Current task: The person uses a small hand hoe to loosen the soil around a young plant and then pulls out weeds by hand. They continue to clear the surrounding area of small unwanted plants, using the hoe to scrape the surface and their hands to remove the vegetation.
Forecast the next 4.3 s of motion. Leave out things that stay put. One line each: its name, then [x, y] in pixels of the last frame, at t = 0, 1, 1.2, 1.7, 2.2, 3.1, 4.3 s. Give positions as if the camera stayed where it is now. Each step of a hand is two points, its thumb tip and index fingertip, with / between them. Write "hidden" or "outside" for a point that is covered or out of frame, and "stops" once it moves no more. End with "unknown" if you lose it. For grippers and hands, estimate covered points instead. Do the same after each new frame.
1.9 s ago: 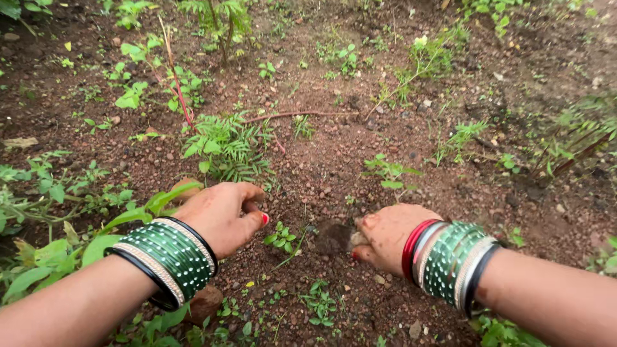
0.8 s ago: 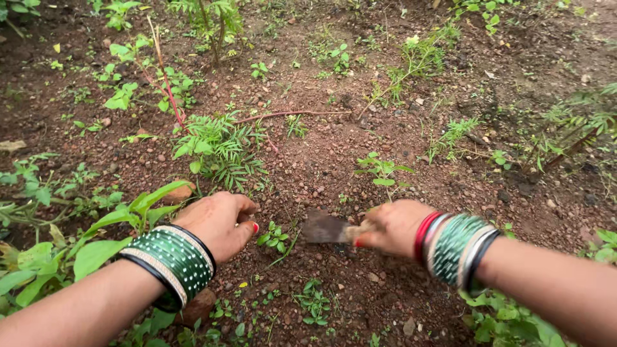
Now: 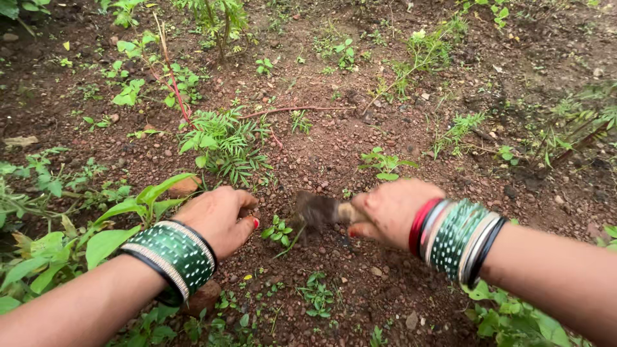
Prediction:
small hand hoe with wooden handle: [331, 212] [330, 253] [325, 260] [328, 234] [329, 222] [209, 171] [239, 239]
left hand: [253, 223]/[249, 206] [243, 236]/[239, 217] [247, 232]/[242, 217] [239, 247]/[235, 229] [244, 244]/[242, 224] [211, 178]/[206, 168] [239, 227]/[233, 222]
right hand: [354, 234]/[370, 217] [345, 247]/[362, 247] [344, 258]/[353, 257] [337, 240]/[351, 229] [338, 230]/[352, 216] [283, 172]/[274, 180] [308, 215]/[307, 223]

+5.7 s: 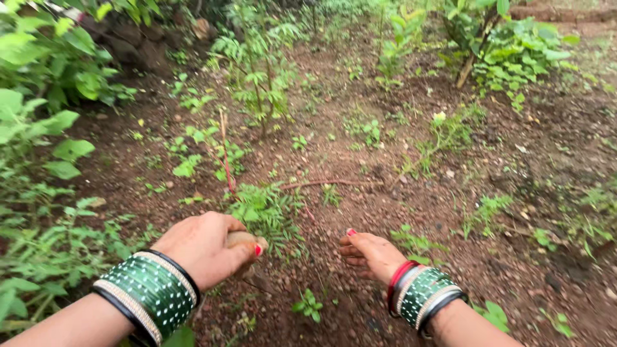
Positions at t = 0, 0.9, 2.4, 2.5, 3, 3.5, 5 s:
small hand hoe with wooden handle: [249, 245] [254, 240] [371, 179] [369, 177] [373, 175] [374, 176] [364, 159]
left hand: [261, 249]/[239, 248] [260, 245]/[249, 240] [371, 179]/[358, 177] [369, 180]/[358, 177] [374, 175]/[362, 175] [378, 181]/[363, 177] [382, 143]/[369, 139]
right hand: [353, 234]/[342, 242] [341, 232]/[347, 235] [387, 218]/[402, 215] [384, 226]/[403, 219] [380, 237]/[401, 219] [387, 236]/[401, 220] [392, 240]/[410, 222]

